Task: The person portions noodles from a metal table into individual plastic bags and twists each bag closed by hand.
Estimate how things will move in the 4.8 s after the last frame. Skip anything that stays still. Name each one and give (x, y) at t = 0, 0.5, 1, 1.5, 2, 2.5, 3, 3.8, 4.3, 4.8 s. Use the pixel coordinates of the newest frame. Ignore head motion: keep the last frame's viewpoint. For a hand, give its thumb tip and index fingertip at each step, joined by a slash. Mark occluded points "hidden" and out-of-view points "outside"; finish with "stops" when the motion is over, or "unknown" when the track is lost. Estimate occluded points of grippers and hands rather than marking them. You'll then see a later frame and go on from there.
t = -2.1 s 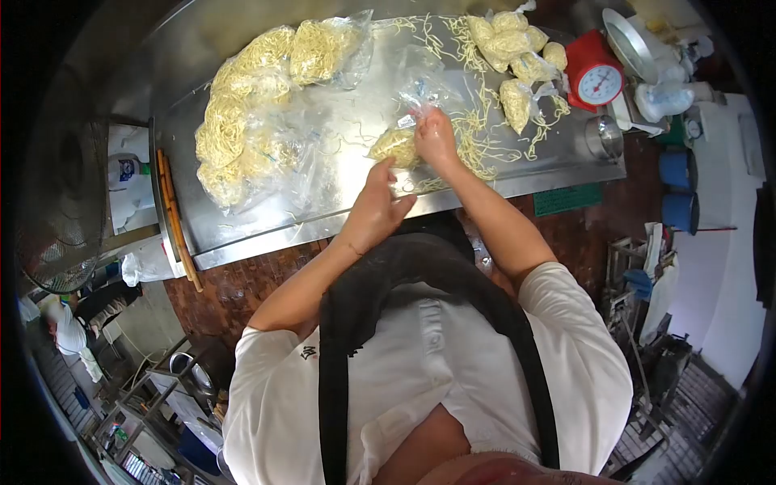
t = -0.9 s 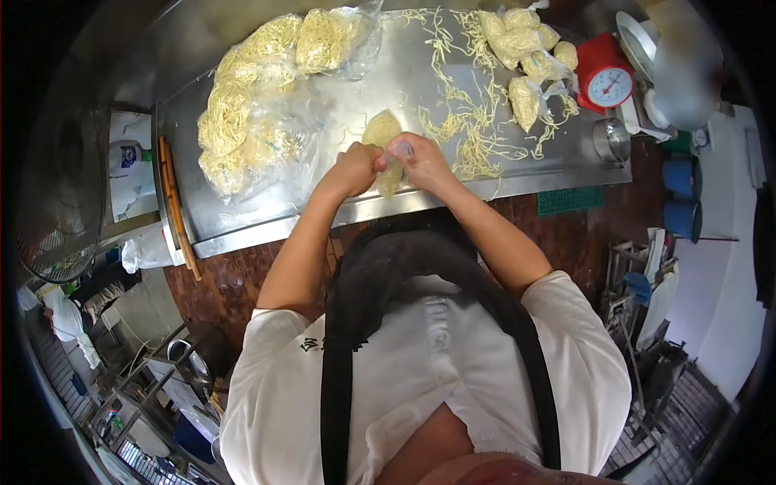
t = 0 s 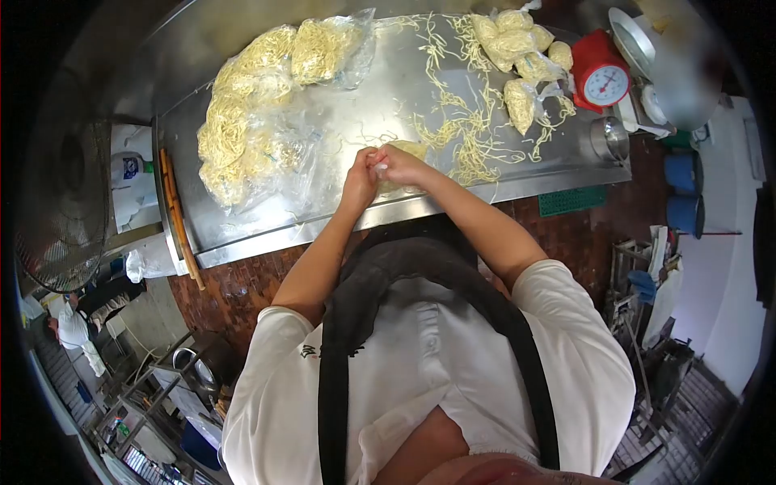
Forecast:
small plastic bag of noodles: (403, 160) (423, 141) (491, 24) (453, 23) stops
small plastic bag of noodles: (267, 85) (267, 85) (258, 89) (273, 95) (369, 136) (395, 154) (383, 158) (384, 153) (371, 188) (362, 187)
left hand: (375, 168)/(375, 151) (403, 153)/(400, 125) (285, 93)/(290, 92) (293, 97)/(293, 97) (368, 119)/(373, 114) (379, 126)/(386, 116) (372, 115)/(371, 106) (367, 148)/(381, 147) (364, 170)/(372, 163) (360, 166)/(363, 152)
right hand: (379, 173)/(376, 161) (426, 99)/(431, 103) (440, 100)/(435, 82) (392, 146)/(390, 130) (371, 154)/(382, 108) (389, 161)/(400, 118) (384, 141)/(389, 138) (380, 183)/(371, 172) (376, 147)/(375, 136) (372, 160)/(366, 141)

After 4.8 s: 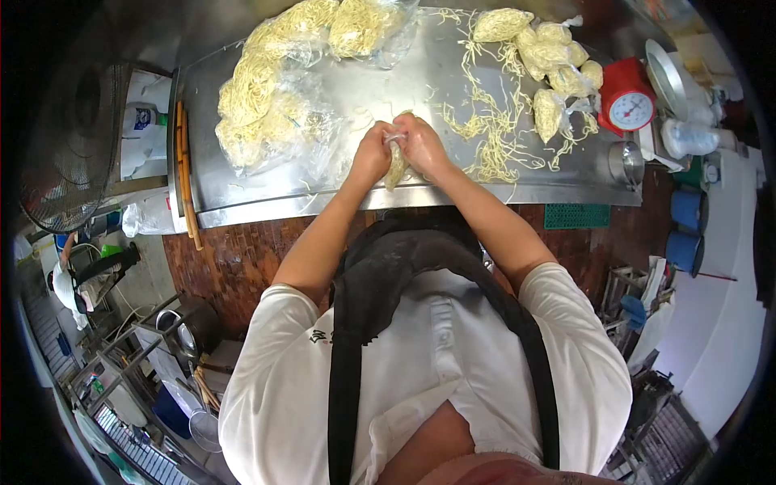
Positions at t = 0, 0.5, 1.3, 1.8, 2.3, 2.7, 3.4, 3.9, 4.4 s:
small plastic bag of noodles: (395, 160) (397, 165) (522, 30) stops
small plastic bag of noodles: (289, 119) (289, 119) (290, 112) (396, 151) (407, 139) (408, 136) (405, 137) (403, 150) (402, 159)
left hand: (387, 143)/(392, 130) (394, 144)/(397, 136) (303, 128)/(302, 125) (378, 125)/(375, 108) (400, 94)/(408, 92) (409, 98)/(413, 98) (389, 118)/(374, 125) (387, 155)/(393, 149) (382, 161)/(386, 146)
right hand: (400, 139)/(398, 119) (402, 148)/(401, 141) (465, 97)/(461, 83) (395, 145)/(398, 141) (389, 161)/(401, 98) (403, 132)/(408, 119) (405, 140)/(397, 128) (401, 140)/(403, 133) (400, 161)/(396, 143)

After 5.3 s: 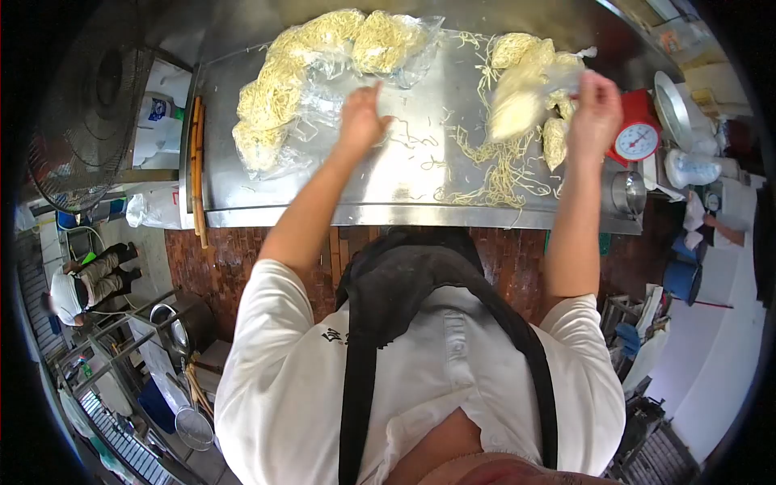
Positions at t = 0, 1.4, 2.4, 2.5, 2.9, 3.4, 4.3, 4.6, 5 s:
small plastic bag of noodles: (519, 107) (567, 57) stops
small plastic bag of noodles: (269, 97) (424, 140) (423, 151) (417, 128) (406, 139) (417, 172) (424, 173) (522, 67) (506, 78)
small plastic bag of noodles: (259, 144) (259, 144) (259, 144) (259, 144) (259, 144) (259, 144) (259, 144) (259, 144) (274, 137)
left hand: (391, 117)/(380, 81) (426, 115)/(434, 118) (411, 129)/(405, 119) (426, 140)/(429, 147) (416, 169)/(409, 175) (409, 173)/(419, 164) (424, 169)/(428, 159) (326, 137)/(308, 111) (268, 128)/(269, 117)
right hand: (584, 74)/(579, 75) (408, 173)/(429, 121) (441, 140)/(439, 134) (432, 153)/(430, 142) (435, 165)/(431, 157) (422, 168)/(419, 163) (433, 159)/(429, 156) (560, 61)/(568, 56) (420, 161)/(426, 123)

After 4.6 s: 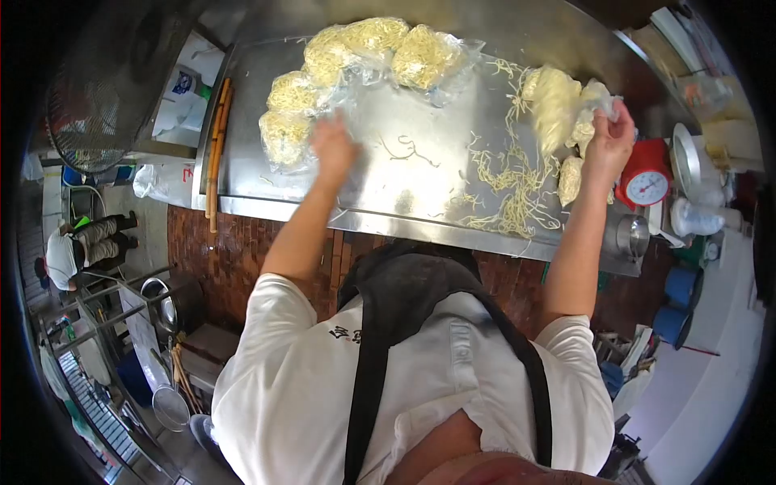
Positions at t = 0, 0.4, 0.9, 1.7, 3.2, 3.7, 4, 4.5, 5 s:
small plastic bag of noodles: (555, 107) (536, 114) stops
small plastic bag of noodles: (286, 137) (307, 135) (435, 189) (451, 179) (441, 164) (431, 159) (437, 193) (425, 176) (427, 187)
left hand: (357, 143)/(343, 114) (302, 125)/(305, 114) (410, 169)/(402, 136) (456, 151)/(462, 148) (450, 164)/(468, 163) (433, 174)/(431, 187) (422, 181)/(429, 176) (420, 183)/(425, 173) (419, 174)/(421, 155)
right hand: (595, 112)/(603, 107) (450, 184)/(461, 148) (437, 173)/(431, 161) (430, 184)/(445, 181) (450, 175)/(456, 155) (454, 183)/(453, 193) (441, 170)/(446, 161) (431, 183)/(428, 173) (426, 182)/(426, 168)

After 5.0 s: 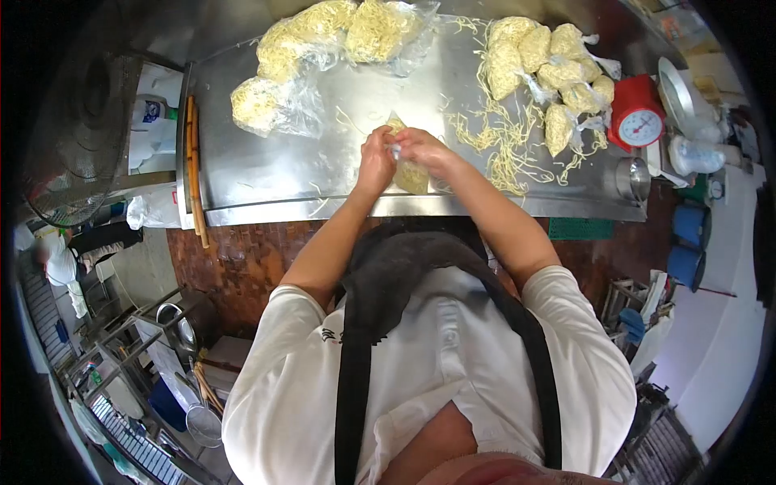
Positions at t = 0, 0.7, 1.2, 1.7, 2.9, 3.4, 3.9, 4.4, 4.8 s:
small plastic bag of noodles: (404, 160) (410, 161) (520, 46) (546, 25) stops
small plastic bag of noodles: (259, 105) (259, 105) (259, 105) (251, 107) (418, 146) (425, 164) (417, 143) (424, 172) (431, 178)
left hand: (391, 149)/(389, 129) (416, 152)/(421, 147) (319, 114)/(301, 98) (262, 78)/(268, 77) (406, 122)/(399, 109) (428, 157)/(431, 111) (417, 134)/(426, 146) (410, 165)/(413, 158) (418, 156)/(419, 140)
right hand: (399, 155)/(397, 141) (421, 151)/(429, 147) (565, 40)/(562, 37) (444, 141)/(447, 124) (414, 133)/(411, 124) (420, 117)/(413, 125) (436, 168)/(435, 168) (419, 159)/(418, 145) (424, 162)/(422, 151)

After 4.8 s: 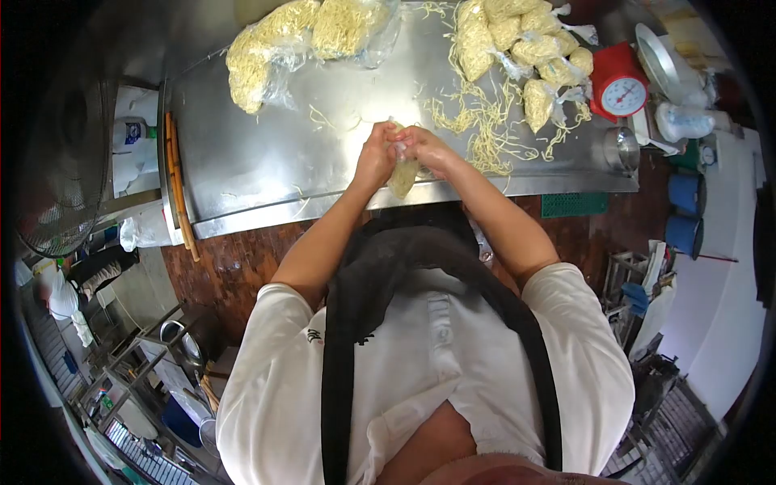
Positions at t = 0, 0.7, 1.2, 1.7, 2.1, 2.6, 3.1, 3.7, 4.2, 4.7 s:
small plastic bag of noodles: (403, 165) (478, 92) outside (421, 44) stops
small plastic bag of noodles: (342, 29) (342, 29) (347, 20) (399, 84) (386, 149) (403, 139) (401, 115) (392, 134) (385, 117) (386, 128)
left hand: (393, 145)/(392, 129) (451, 83)/(453, 70) (353, 34)/(343, 32) (362, 46)/(365, 59) (384, 125)/(382, 114) (391, 120)/(371, 85) (394, 84)/(398, 80) (385, 128)/(382, 116) (382, 125)/(394, 122) (383, 143)/(389, 146)
right hand: (400, 151)/(397, 140) (489, 60)/(493, 56) (468, 104)/(467, 90) (416, 99)/(427, 55) (385, 144)/(385, 118) (387, 114)/(387, 102) (397, 136)/(404, 108) (396, 131)/(391, 117) (401, 143)/(403, 141) (393, 142)/(393, 143)

